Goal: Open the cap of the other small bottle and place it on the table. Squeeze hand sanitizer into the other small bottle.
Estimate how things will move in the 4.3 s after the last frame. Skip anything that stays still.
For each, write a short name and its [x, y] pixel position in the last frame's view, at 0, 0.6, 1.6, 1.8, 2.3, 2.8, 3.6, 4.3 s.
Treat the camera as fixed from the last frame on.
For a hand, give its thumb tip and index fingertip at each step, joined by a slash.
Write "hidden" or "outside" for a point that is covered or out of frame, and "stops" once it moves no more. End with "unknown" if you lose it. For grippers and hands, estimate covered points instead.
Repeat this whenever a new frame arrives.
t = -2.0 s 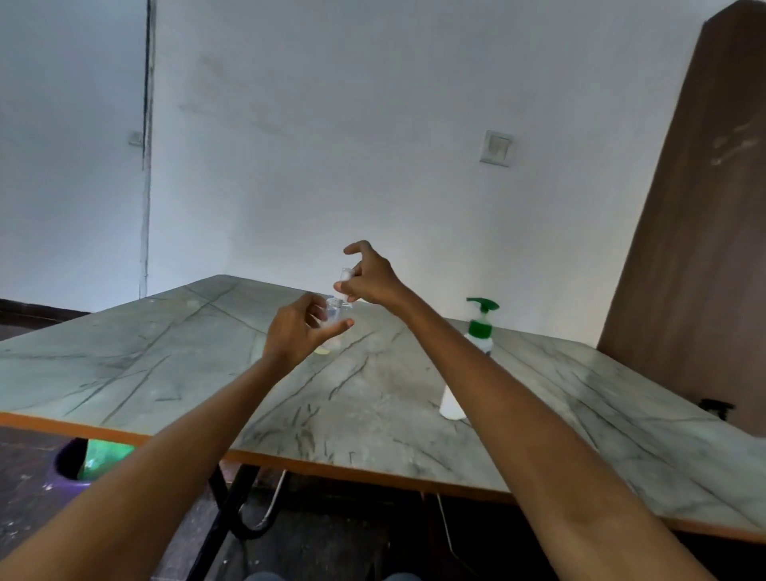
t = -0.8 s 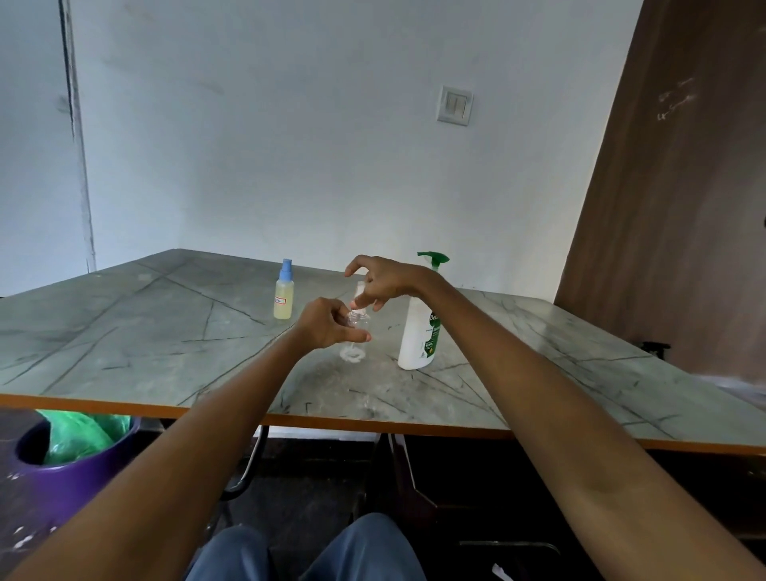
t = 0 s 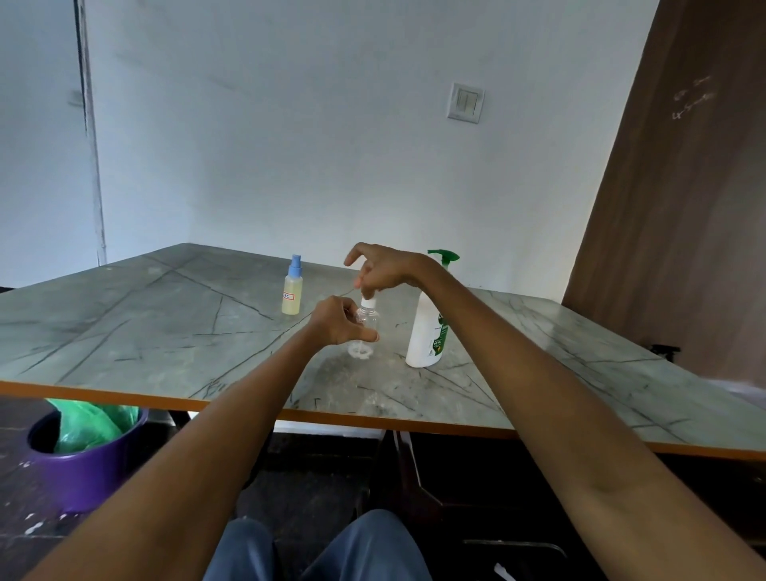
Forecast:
small clear plastic bottle: [364, 332] [364, 331] [365, 330] [364, 329] [366, 329] [367, 329] [366, 328] [393, 270]
white spray cap with dip tube: [369, 295] [368, 294] [399, 254] [439, 231] [535, 359] [541, 371] stops
left hand: [379, 331]/[360, 325] [379, 332]/[360, 322] [380, 335]/[359, 327] [381, 336]/[361, 327] [385, 338]/[362, 327] [385, 336]/[361, 326] [384, 337]/[360, 324] [410, 279]/[388, 267]
right hand: [364, 296]/[351, 267] [366, 298]/[355, 261] [393, 250]/[397, 218] [442, 216]/[456, 198] [536, 356]/[572, 326] [553, 351]/[585, 335] [556, 343]/[573, 329] [471, 249]/[463, 242]

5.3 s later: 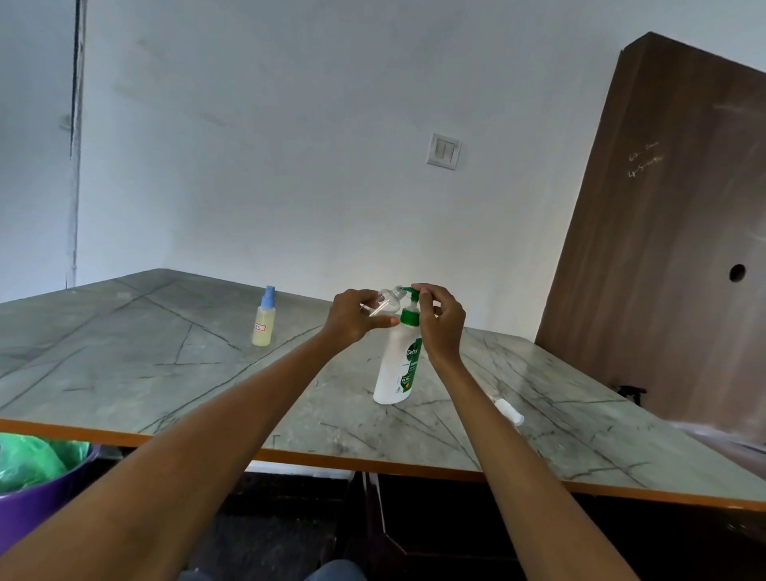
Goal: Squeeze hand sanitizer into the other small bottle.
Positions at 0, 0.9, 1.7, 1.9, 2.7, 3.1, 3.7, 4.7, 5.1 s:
small clear plastic bottle: [382, 304] [383, 304] [370, 313] stops
right hand: [425, 292]/[413, 287] [431, 294]/[413, 291] [430, 290]/[413, 295] [428, 292]/[412, 299] [420, 284]/[415, 302] stops

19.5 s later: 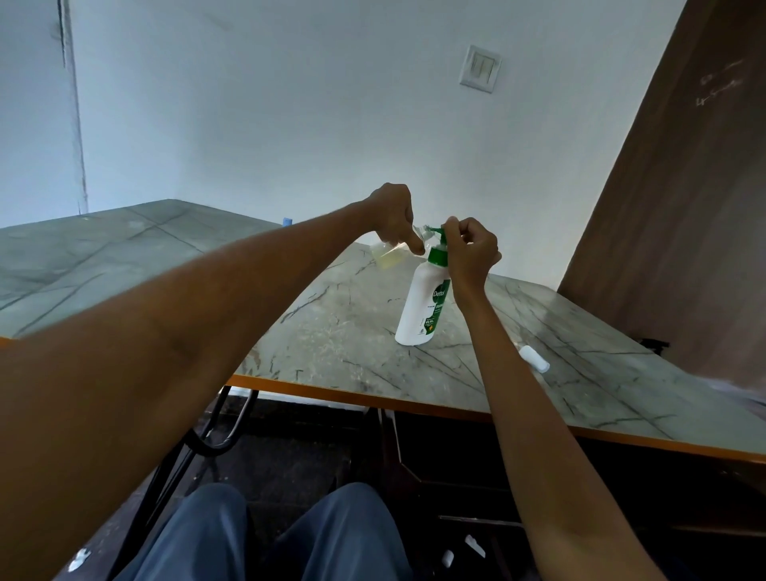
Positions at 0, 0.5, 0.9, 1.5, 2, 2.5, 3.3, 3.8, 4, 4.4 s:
right hand: [454, 220]/[449, 239] [454, 220]/[450, 239] [454, 220]/[449, 239] [453, 220]/[449, 241] [456, 215]/[446, 235] [469, 206]/[455, 203] [446, 227]/[435, 238] [449, 227]/[436, 238] [445, 230]/[432, 245] [448, 227]/[438, 238]

